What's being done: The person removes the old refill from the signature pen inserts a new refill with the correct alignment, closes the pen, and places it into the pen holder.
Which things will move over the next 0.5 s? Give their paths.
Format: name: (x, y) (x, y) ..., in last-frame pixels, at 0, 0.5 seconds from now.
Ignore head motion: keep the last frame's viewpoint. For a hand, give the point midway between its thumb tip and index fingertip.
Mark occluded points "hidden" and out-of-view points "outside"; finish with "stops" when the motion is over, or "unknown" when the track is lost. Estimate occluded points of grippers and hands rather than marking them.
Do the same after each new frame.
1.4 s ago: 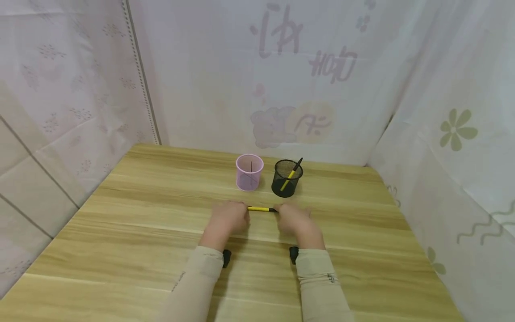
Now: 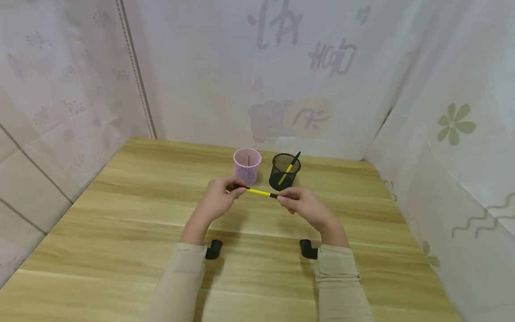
right hand: (286, 200) (288, 188)

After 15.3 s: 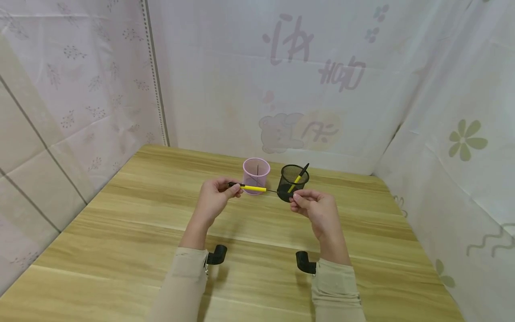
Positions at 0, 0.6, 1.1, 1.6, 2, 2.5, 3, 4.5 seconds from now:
yellow pen barrel with black end: (248, 187) (248, 186) (246, 186) (236, 193) (233, 211) (231, 217) (228, 208) (230, 217)
left hand: (250, 186) (248, 184) (247, 184) (239, 192) (236, 207) (229, 214) stops

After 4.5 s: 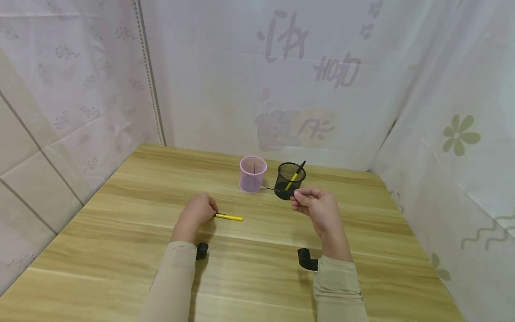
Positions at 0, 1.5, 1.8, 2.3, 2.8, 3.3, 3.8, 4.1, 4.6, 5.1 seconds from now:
black pen tip section: (288, 193) (277, 194) (275, 196) (274, 196) (277, 195) (287, 195) (290, 193) stops
thin black pen refill: (266, 188) (261, 192) (261, 193) (262, 194) (260, 193) (255, 190) (262, 191) (267, 197) (271, 204) (274, 201)
left hand: (225, 212) (266, 190) (267, 194) (269, 194) (266, 195) (257, 190) (265, 192) (270, 196) stops
right hand: (304, 193) (292, 195) (290, 196) (290, 196) (293, 196) (301, 195) (306, 193) stops

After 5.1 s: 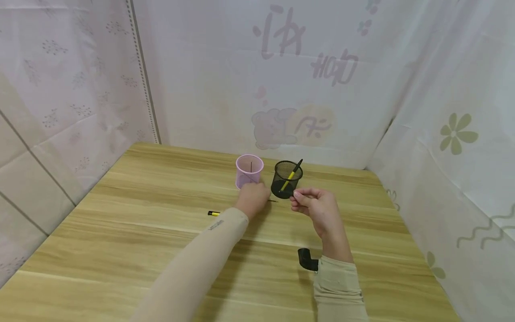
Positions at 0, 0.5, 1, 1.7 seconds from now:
left hand: (270, 197) (273, 197) (278, 189) (262, 167)

